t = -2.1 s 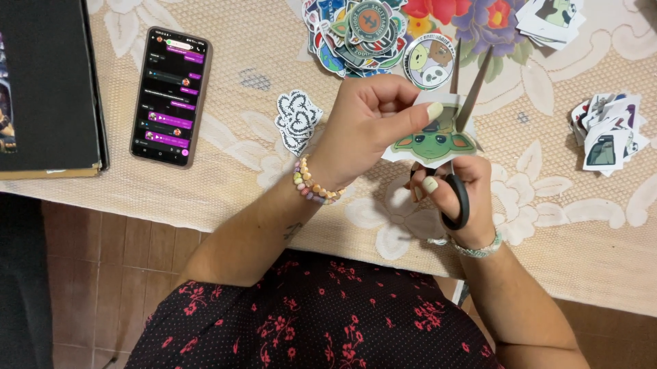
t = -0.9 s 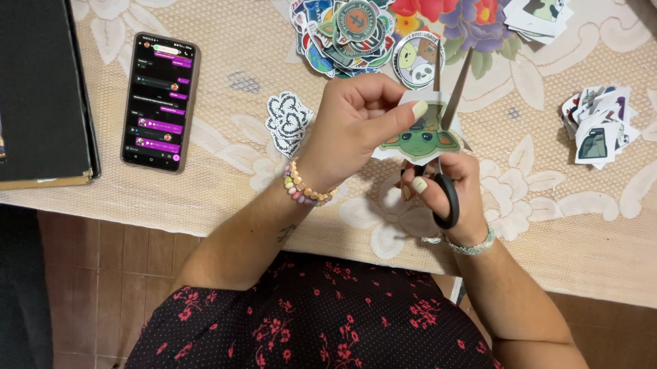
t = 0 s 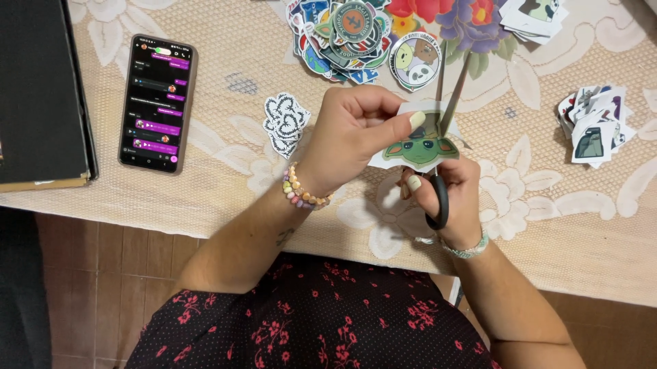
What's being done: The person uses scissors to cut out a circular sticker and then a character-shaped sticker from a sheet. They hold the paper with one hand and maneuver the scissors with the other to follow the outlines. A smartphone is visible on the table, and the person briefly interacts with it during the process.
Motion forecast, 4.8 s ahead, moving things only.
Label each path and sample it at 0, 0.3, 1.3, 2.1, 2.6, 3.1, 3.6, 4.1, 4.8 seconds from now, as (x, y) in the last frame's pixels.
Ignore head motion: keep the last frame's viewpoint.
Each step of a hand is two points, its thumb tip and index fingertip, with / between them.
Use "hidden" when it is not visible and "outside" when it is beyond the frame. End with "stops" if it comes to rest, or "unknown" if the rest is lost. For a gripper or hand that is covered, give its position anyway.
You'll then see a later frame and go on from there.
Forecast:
black-handled scissors: (435, 150) (437, 148) (448, 128) (443, 126) stops
green Baby Yoda sticker: (421, 141) (422, 141) (440, 123) (432, 123) stops
smartphone: (159, 104) (159, 104) (159, 104) (157, 103) (158, 95) (157, 96) (173, 83) (179, 90) (179, 90)
left hand: (418, 120)/(414, 123) (417, 120)/(414, 123) (175, 182)/(162, 167) (193, 153)/(117, 101) (189, 125)/(128, 74) (189, 124)/(136, 73) (209, 109)/(123, 57) (206, 177)/(146, 137) (203, 169)/(142, 124)
right hand: (407, 173)/(406, 182) (407, 172)/(408, 183) (418, 155)/(418, 165) (410, 153)/(409, 165) (410, 149)/(409, 164) (410, 151)/(410, 163) (409, 149)/(408, 168) (409, 152)/(409, 163) (410, 149)/(409, 160)

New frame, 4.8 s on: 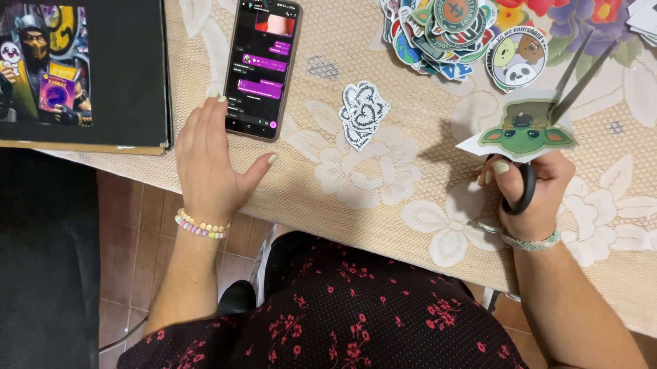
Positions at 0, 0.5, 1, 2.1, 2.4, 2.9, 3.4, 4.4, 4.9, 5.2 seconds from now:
black-handled scissors: (538, 134) (535, 135) (536, 136) (542, 143) (566, 147) (549, 147) (544, 148) (528, 152) stops
green Baby Yoda sticker: (525, 130) (521, 130) (522, 131) (525, 136) (547, 140) (530, 139) (525, 141) (529, 151) stops
left hand: (275, 152)/(222, 100) (270, 145)/(226, 89) (267, 133)/(227, 77) (439, 186)/(401, 99) (497, 160)/(478, 111) (308, 120)/(276, 73) (406, 157)/(358, 82) (535, 132)/(527, 139) stops
right hand: (498, 157)/(490, 167) (495, 159)/(487, 161) (496, 159)/(489, 159) (500, 166)/(491, 166) (517, 170)/(501, 176) (506, 168)/(491, 178) (502, 171)/(489, 176) (486, 174)/(489, 169) (492, 170)/(495, 173) (494, 171)/(499, 173)

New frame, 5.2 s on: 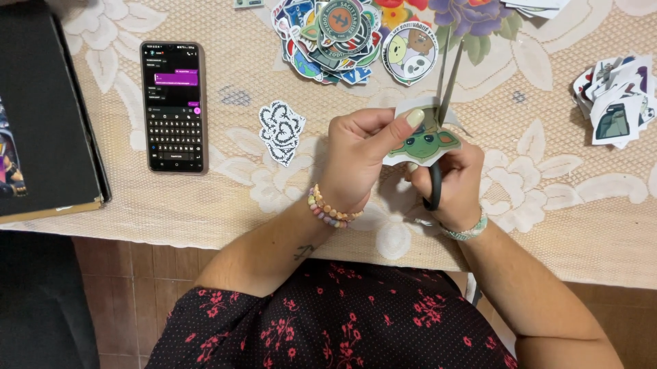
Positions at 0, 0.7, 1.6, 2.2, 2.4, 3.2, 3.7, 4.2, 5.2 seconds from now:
black-handled scissors: (438, 135) (434, 150) (429, 160) (431, 157) (434, 157) (434, 159) (438, 161) (441, 162) (450, 161)
green Baby Yoda sticker: (423, 135) (402, 142) (392, 148) (395, 123) (400, 127) (400, 129) (404, 133) (409, 138) (419, 144)
left hand: (420, 117)/(421, 120) (405, 120)/(404, 118) (415, 139)/(405, 138) (411, 125)/(355, 159) (418, 127)/(369, 160) (417, 130)/(393, 152) (420, 136)/(382, 156) (425, 144)/(417, 153) (432, 149)/(420, 162)
right hand: (411, 158)/(416, 159) (408, 176)/(412, 169) (425, 201)/(428, 158) (405, 194)/(428, 166) (408, 191)/(432, 165) (413, 193)/(442, 174) (418, 195)/(445, 179) (423, 194)/(451, 180) (430, 192)/(460, 176)

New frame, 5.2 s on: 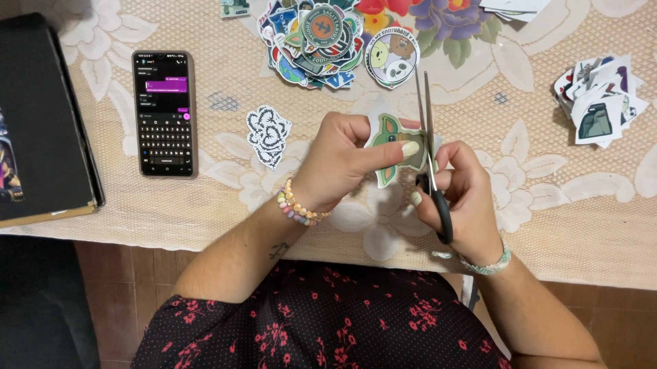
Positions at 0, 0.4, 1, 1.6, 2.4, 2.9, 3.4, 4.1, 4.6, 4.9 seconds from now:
black-handled scissors: (430, 161) (433, 163) (432, 147) (422, 144) (422, 147) (424, 149) (428, 149) (431, 157) (430, 168) (429, 171)
green Baby Yoda sticker: (397, 145) (398, 141) (399, 116) (390, 111) (389, 107) (392, 111) (398, 116) (399, 120) (402, 124) (401, 126)
left hand: (410, 150)/(398, 162) (411, 147)/(350, 151) (430, 130)/(419, 133) (415, 120)/(408, 117) (411, 109)/(401, 118) (416, 122)/(407, 132) (419, 128)/(407, 150) (419, 132)/(403, 138) (408, 150)/(404, 141) (408, 152)/(407, 143)
right hand: (411, 192)/(440, 176) (415, 194)/(441, 178) (402, 175)/(434, 162) (391, 176)/(418, 157) (391, 179)/(396, 168) (392, 182)/(397, 169) (396, 179)/(399, 163) (405, 190)/(410, 178) (408, 202)/(412, 186) (414, 205)/(413, 191)

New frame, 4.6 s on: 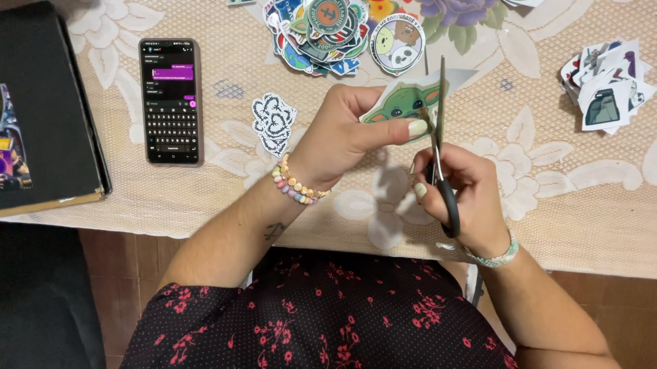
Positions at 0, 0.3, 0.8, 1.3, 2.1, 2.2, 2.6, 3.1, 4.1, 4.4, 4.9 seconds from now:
black-handled scissors: (435, 153) (434, 156) (434, 160) (432, 156) (432, 154) (431, 154) (433, 160) (434, 158) (446, 157) (450, 158) (454, 151)
green Baby Yoda sticker: (408, 108) (407, 110) (406, 116) (407, 118) (404, 122) (403, 123) (407, 127) (413, 135) (428, 137) (433, 140) (442, 140)
left hand: (414, 134)/(410, 125) (414, 136)/(412, 127) (406, 143)/(407, 132) (410, 145)/(408, 136) (409, 144)/(406, 138) (409, 145)/(406, 139) (414, 153)/(409, 145) (413, 123)/(414, 123) (421, 126)/(425, 123) (426, 129)/(429, 126) (427, 137)/(427, 139)
right hand: (414, 187)/(417, 172) (419, 190)/(418, 176) (423, 198)/(422, 186) (420, 195)/(418, 183) (413, 189)/(412, 178) (414, 191)/(414, 179) (415, 195)/(413, 180) (420, 192)/(420, 190) (426, 189)/(428, 190) (429, 189)/(426, 188) (431, 182)/(431, 179)

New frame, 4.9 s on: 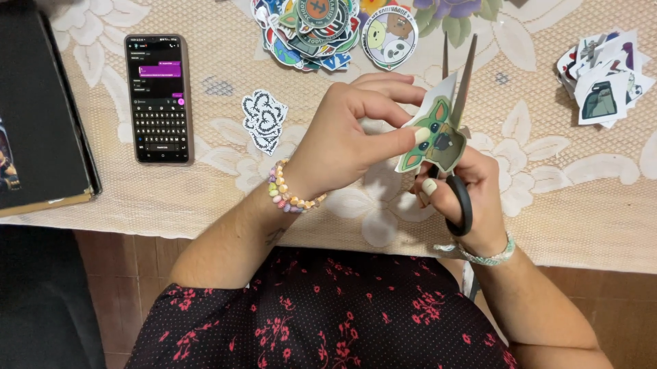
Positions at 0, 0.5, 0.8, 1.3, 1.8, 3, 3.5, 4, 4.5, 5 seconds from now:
black-handled scissors: (448, 148) (450, 147) (454, 149) (455, 151) (457, 152) (455, 156) (455, 154) (461, 125) (466, 131) (467, 135)
green Baby Yoda sticker: (434, 137) (437, 139) (440, 138) (436, 135) (432, 153) (429, 147) (430, 142) (438, 105) (433, 117) (434, 116)
left hand: (419, 135)/(419, 136) (424, 136)/(420, 138) (425, 134)/(423, 133) (423, 129)/(420, 133) (423, 145)/(418, 148) (423, 141)/(420, 142) (424, 133)/(418, 135) (448, 115)/(455, 107) (447, 126)/(449, 105) (446, 127)/(447, 108)
right hand: (424, 180)/(424, 176) (425, 177)/(428, 176) (430, 179)/(432, 179) (432, 180)/(432, 169) (431, 181)/(430, 159) (433, 182)/(436, 181) (433, 182)/(434, 177) (433, 166)/(429, 150) (430, 154)/(436, 158) (430, 161)/(436, 163)

